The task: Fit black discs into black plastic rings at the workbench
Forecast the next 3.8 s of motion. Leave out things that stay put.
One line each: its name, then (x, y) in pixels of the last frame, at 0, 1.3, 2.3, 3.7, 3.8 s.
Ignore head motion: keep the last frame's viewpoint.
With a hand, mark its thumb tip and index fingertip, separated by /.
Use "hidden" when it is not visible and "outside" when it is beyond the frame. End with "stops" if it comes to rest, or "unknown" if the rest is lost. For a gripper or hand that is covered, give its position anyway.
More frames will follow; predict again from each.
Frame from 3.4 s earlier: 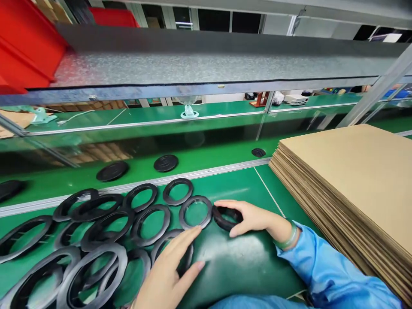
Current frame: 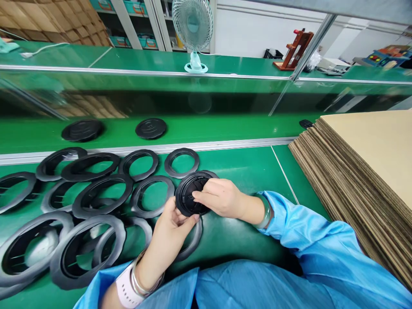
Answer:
black plastic ring: (195, 194) (196, 200) (225, 132) (223, 124) (223, 124)
black plastic disc: (195, 196) (195, 203) (225, 131) (223, 123) (223, 123)
black plastic ring: (206, 179) (206, 179) (206, 179) (220, 217) (220, 217)
left hand: (201, 214)/(189, 200) (192, 213)/(185, 199) (196, 217)/(190, 192) (206, 241)/(215, 240) (206, 241)/(216, 240)
right hand: (198, 200)/(195, 197) (200, 189)/(205, 184) (224, 134)/(230, 127) (230, 141)/(231, 135) (230, 141)/(231, 135)

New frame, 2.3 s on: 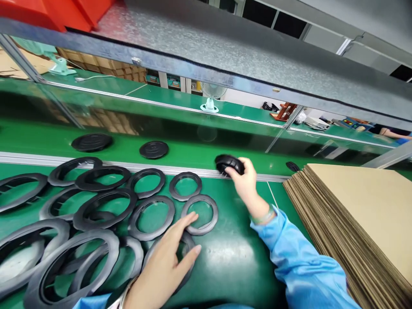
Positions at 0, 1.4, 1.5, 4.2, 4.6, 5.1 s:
black plastic ring: (200, 215) (216, 251) (215, 250) (198, 234) (195, 225) (193, 223)
black plastic disc: (293, 167) (293, 167) (293, 167) (255, 165) (223, 184) (204, 217)
left hand: (194, 245)/(192, 217) (198, 278)/(209, 277) (199, 277)/(209, 277) (195, 253)/(193, 243) (197, 244)/(185, 233) (200, 243)/(188, 227)
right hand: (229, 167)/(234, 162) (231, 172)/(232, 167) (231, 172)/(232, 167) (256, 163)/(257, 164) (223, 183)/(223, 183) (203, 221)/(200, 219)

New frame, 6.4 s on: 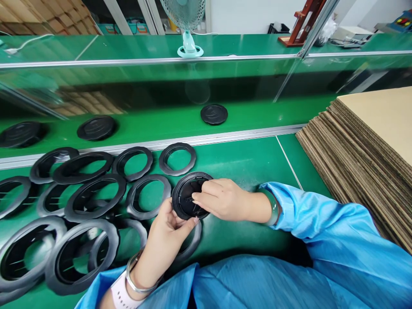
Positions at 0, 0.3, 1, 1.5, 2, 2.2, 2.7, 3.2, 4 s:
black plastic ring: (193, 197) (193, 197) (194, 196) (195, 198) (194, 198) (196, 198) (194, 206) (194, 208) (192, 209)
black plastic disc: (194, 197) (194, 198) (195, 197) (195, 198) (195, 199) (197, 199) (196, 207) (194, 209) (193, 211)
left hand: (199, 217)/(185, 203) (199, 217)/(185, 205) (200, 217)/(186, 203) (200, 217)/(187, 203) (200, 219)/(185, 201) (201, 218)/(187, 200) (202, 223)/(185, 194) (192, 210)/(187, 195) (189, 211)/(184, 196)
right hand: (198, 200)/(199, 199) (199, 200)/(199, 200) (196, 200)/(200, 199) (196, 202)/(198, 197) (200, 201)/(189, 190) (200, 201)/(191, 190) (199, 184)/(194, 183) (198, 191)/(200, 188) (188, 216)/(196, 194)

